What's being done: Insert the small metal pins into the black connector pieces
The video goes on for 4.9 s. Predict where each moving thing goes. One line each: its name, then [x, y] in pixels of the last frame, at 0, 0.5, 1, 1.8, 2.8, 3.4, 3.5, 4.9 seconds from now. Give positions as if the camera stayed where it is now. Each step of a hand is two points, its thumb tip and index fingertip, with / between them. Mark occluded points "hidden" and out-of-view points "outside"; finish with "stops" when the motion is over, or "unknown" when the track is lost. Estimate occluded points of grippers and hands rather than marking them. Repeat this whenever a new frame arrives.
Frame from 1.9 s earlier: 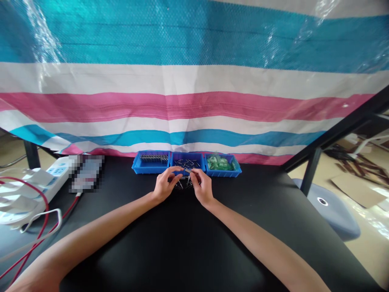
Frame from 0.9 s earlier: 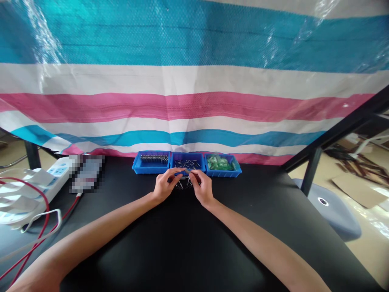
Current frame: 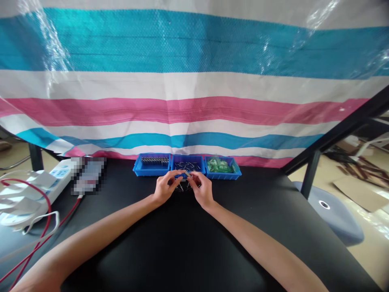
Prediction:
small black connector with metal pins: [185, 176] [184, 176] [185, 177] [184, 177] [184, 177] [160, 160] [159, 160] hidden
left hand: [181, 178]/[181, 173] [182, 178]/[184, 172] [183, 179]/[183, 175] [180, 177]/[182, 173] [182, 176]/[183, 172] [159, 161]/[160, 159] [159, 162]/[159, 160] [171, 186]/[171, 190]
right hand: [189, 178]/[189, 174] [190, 177]/[186, 176] [189, 177]/[185, 178] [189, 180]/[185, 175] [190, 177]/[186, 178] [190, 178]/[185, 178] stops

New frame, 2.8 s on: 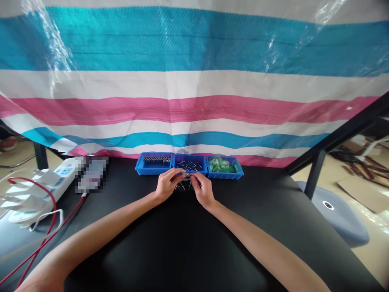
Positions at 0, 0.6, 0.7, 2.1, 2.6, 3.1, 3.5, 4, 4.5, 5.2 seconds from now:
small black connector with metal pins: [186, 176] [162, 159] [161, 159] hidden hidden hidden hidden hidden hidden hidden
small black connector with metal pins: hidden hidden hidden [177, 185] [183, 175] [185, 178] stops
left hand: [184, 175]/[184, 171] [160, 160]/[161, 158] [160, 161]/[161, 159] [172, 185]/[173, 188] [183, 176]/[183, 175] [183, 179]/[184, 178] [182, 180]/[184, 176] [181, 177]/[184, 175] [180, 176]/[183, 175] [182, 181]/[185, 179]
right hand: [192, 177]/[187, 177] [191, 177]/[186, 178] [191, 177]/[186, 178] [191, 178]/[186, 180] [190, 178]/[188, 178] [190, 177]/[189, 181] [188, 178]/[188, 184] [190, 178]/[188, 175] [192, 178]/[189, 172] [189, 180]/[187, 169]

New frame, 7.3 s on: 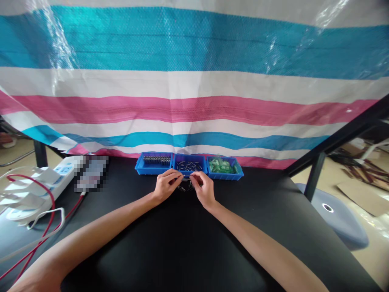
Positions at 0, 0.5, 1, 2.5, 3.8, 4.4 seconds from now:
right hand: [191, 177]/[190, 176] [189, 178]/[189, 182] [190, 178]/[191, 185] [190, 179]/[187, 175] [190, 180]/[188, 182] [190, 180]/[186, 179]

